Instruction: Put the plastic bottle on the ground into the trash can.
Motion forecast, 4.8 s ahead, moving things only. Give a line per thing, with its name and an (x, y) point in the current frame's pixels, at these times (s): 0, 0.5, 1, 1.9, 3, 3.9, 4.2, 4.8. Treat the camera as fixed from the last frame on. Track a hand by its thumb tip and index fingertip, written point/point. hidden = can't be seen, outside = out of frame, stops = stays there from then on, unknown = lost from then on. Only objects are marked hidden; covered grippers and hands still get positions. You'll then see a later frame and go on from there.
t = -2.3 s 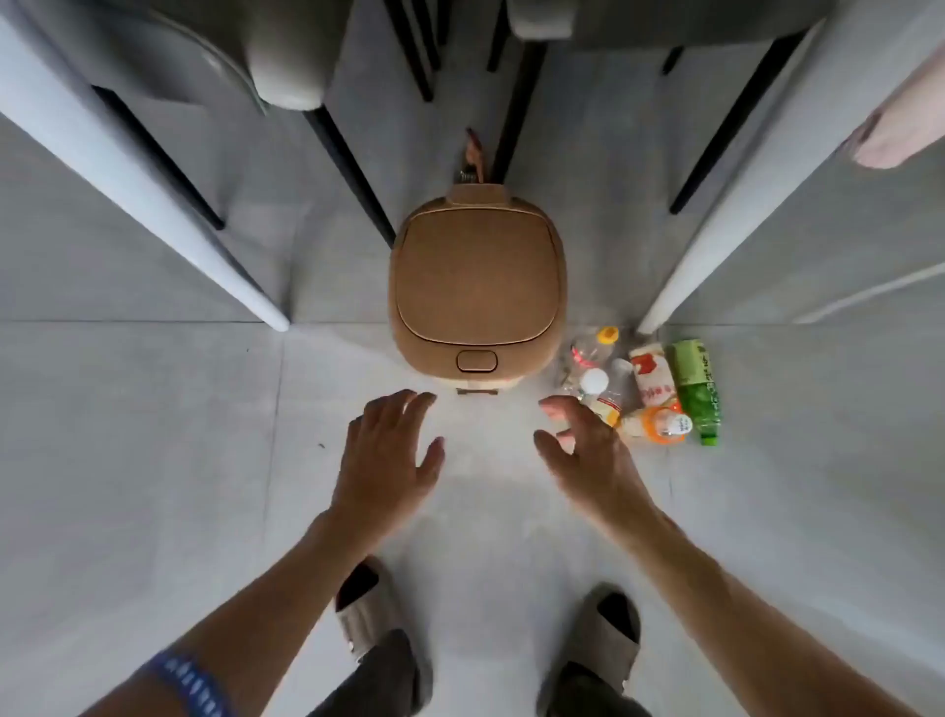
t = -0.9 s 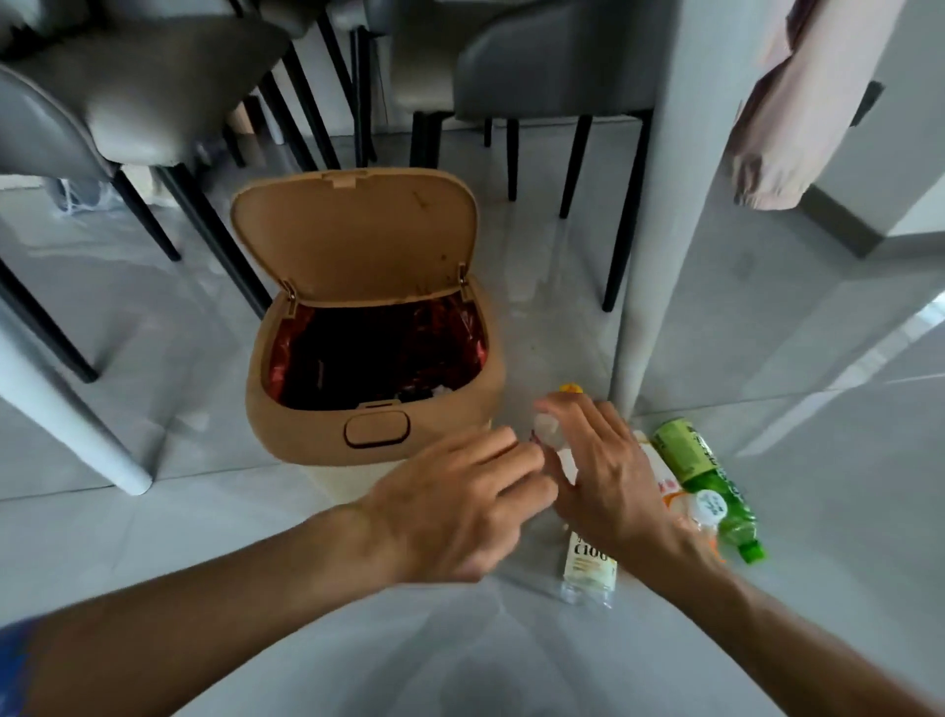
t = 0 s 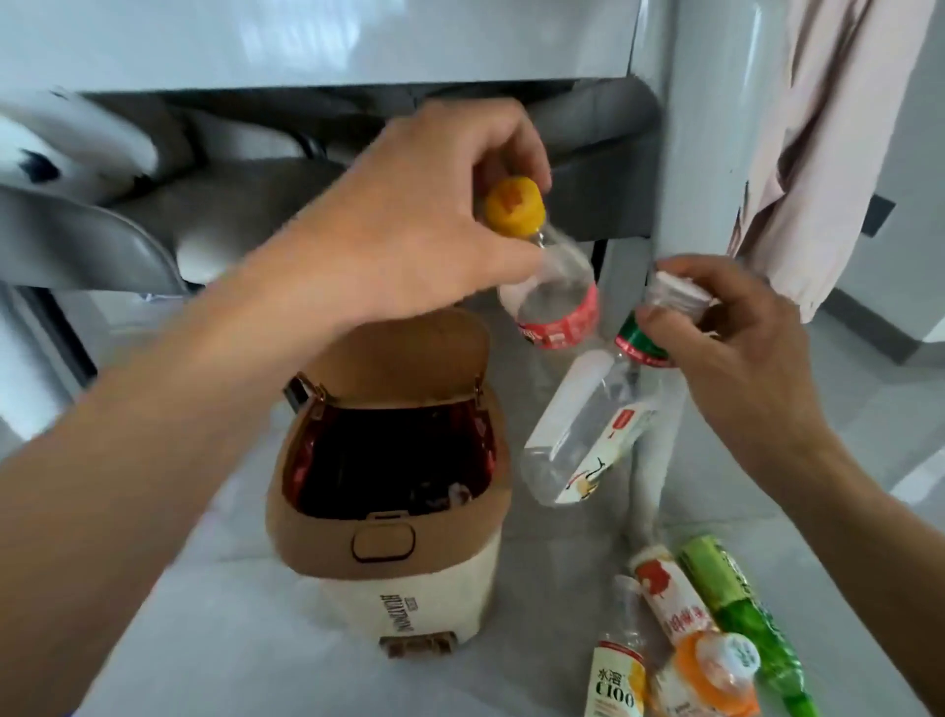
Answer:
clear bottle with yellow cap and red label: (549, 288) (422, 361) (330, 415) (380, 470) stops
clear bottle with white cap and green neck band: (598, 411) (445, 415) (447, 443) (454, 435) stops
clear C100 bottle with yellow and white label: (617, 668) (617, 668) (617, 668) (617, 668) (575, 600) (337, 473) (351, 495) (354, 467)
orange and white bottle with white cap: (704, 683) (704, 683) (704, 683) (704, 683) (717, 579) (445, 481) (429, 481) (452, 479)
right hand: (643, 312)/(646, 281) (453, 370)/(474, 328) (439, 410)/(455, 372) (623, 492)/(615, 477) (691, 465)/(712, 447) (443, 450)/(440, 440) (453, 465)/(444, 471) (689, 543)/(677, 527)

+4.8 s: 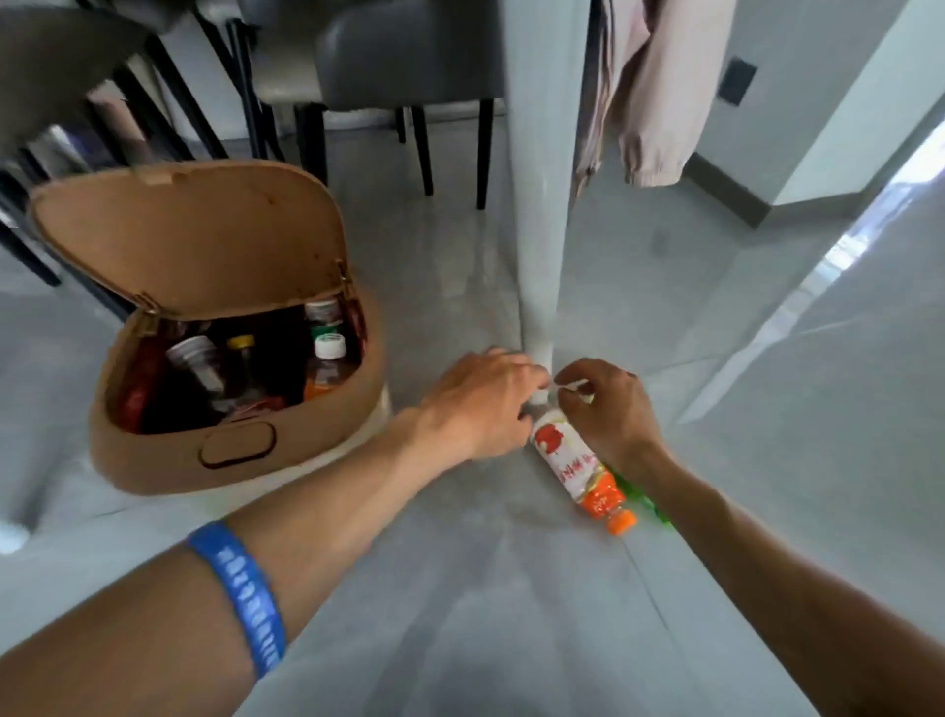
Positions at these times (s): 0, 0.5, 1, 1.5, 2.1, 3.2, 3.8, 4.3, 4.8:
clear C100 bottle with yellow and white label: (207, 377) (207, 377) (207, 377) (207, 377) (207, 377) (207, 377) (207, 377) (207, 377) (212, 430)
orange-capped bottle with white and red label: (579, 469) (562, 465) (564, 412) (129, 256) (116, 400) (115, 402) (85, 378) stops
green plastic bottle: (638, 494) (617, 435) (612, 365) (469, 221) outside (92, 263) (99, 255) (133, 236) hidden
left hand: (530, 412)/(540, 386) (571, 489)/(594, 467) (567, 449)/(575, 389) (215, 272)/(218, 173) (219, 349)/(231, 373) (246, 392)/(243, 384) (244, 387)/(238, 392) (207, 322)/(228, 280) (206, 406)/(222, 390)
right hand: (566, 393)/(555, 382) (625, 503)/(625, 445) (620, 418)/(639, 391) (593, 292)/(613, 206) (256, 253)/(248, 206) (295, 275)/(297, 235) (295, 237)/(303, 199) (317, 194)/(334, 162) outside

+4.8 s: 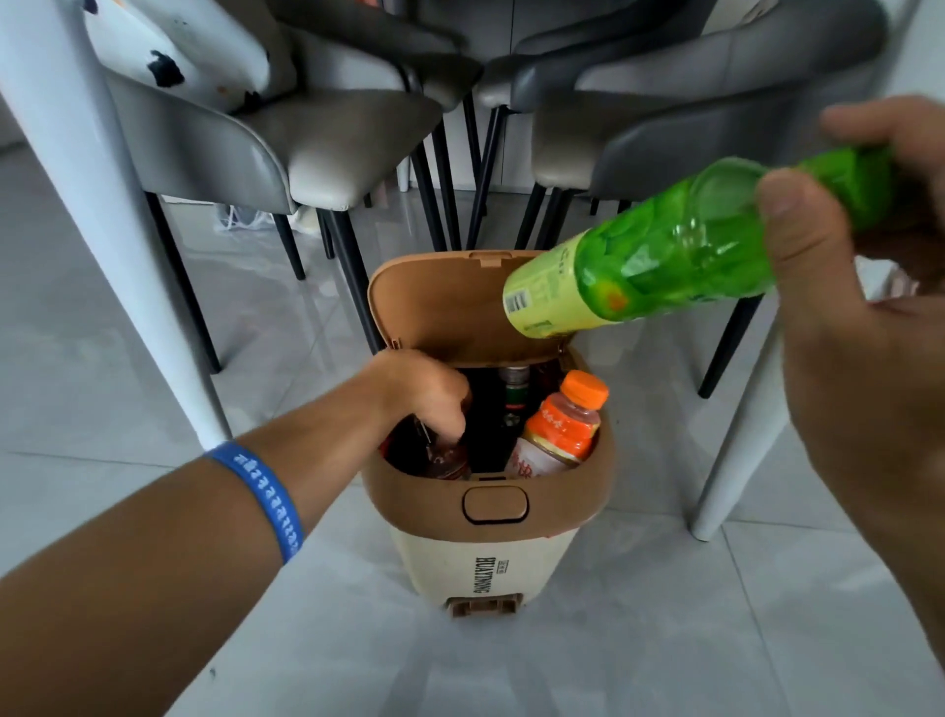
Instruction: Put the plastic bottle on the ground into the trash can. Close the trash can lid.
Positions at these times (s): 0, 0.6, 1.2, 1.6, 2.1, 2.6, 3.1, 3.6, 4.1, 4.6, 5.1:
brown trash can lid: (465, 308) (465, 308) (465, 308) (465, 308) (465, 308) (465, 308) (465, 308) (465, 308) (465, 308) (465, 308) (477, 371)
clear C100 bottle with yellow and white label: (444, 455) (425, 420) (411, 450) (409, 459) (409, 459) (409, 459) (409, 459) (409, 459) (409, 459) (409, 459) hidden
orange-capped bottle with white and red label: (557, 432) (557, 432) (557, 432) (557, 432) (557, 432) (557, 432) (544, 449) (499, 432) (492, 429) (498, 436) (498, 436)
green plastic bottle: (679, 248) (518, 368) (475, 394) (515, 367) (521, 372) (462, 412) (462, 412) (462, 412) (462, 412) (462, 412) hidden
left hand: (444, 433)/(449, 419) (454, 384)/(460, 338) (444, 428)/(441, 424) (437, 414)/(449, 416) (442, 389)/(440, 402) (440, 380)/(458, 365) (387, 411)/(341, 410) (392, 378)/(386, 393) (390, 373)/(391, 382) (384, 356)/(372, 342) (412, 400)/(407, 400)
right hand: (793, 180)/(814, 122) (555, 264)/(558, 244) (482, 351)/(489, 322) (556, 311)/(567, 285) (559, 332)/(569, 303) (516, 372)/(512, 372) (550, 403)/(560, 391) (545, 407)/(531, 412) (489, 415)/(473, 375) (527, 373)/(531, 375) (541, 391)/(539, 406)

